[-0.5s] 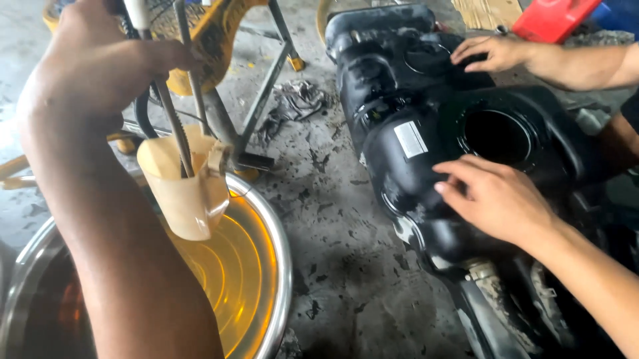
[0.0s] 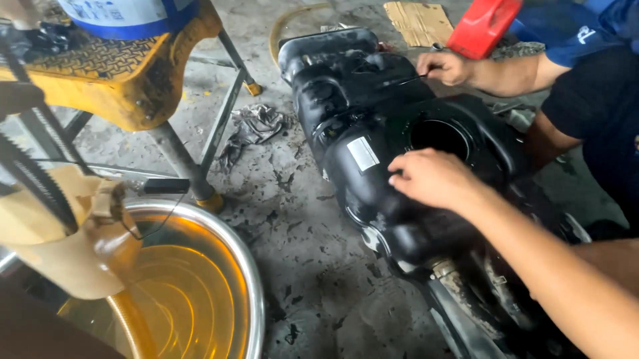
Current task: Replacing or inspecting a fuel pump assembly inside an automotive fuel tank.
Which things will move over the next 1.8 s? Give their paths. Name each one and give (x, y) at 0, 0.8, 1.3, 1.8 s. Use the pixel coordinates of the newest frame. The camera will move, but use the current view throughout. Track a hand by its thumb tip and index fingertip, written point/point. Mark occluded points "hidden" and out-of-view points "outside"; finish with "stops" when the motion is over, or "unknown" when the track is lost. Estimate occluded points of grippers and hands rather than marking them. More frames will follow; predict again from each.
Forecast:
fuel pump assembly with cream plastic reservoir: (121, 202) (109, 179) (379, 100) (512, 81)
right hand: (394, 181)/(395, 169) (499, 114)/(492, 110) (575, 95)/(556, 77) outside

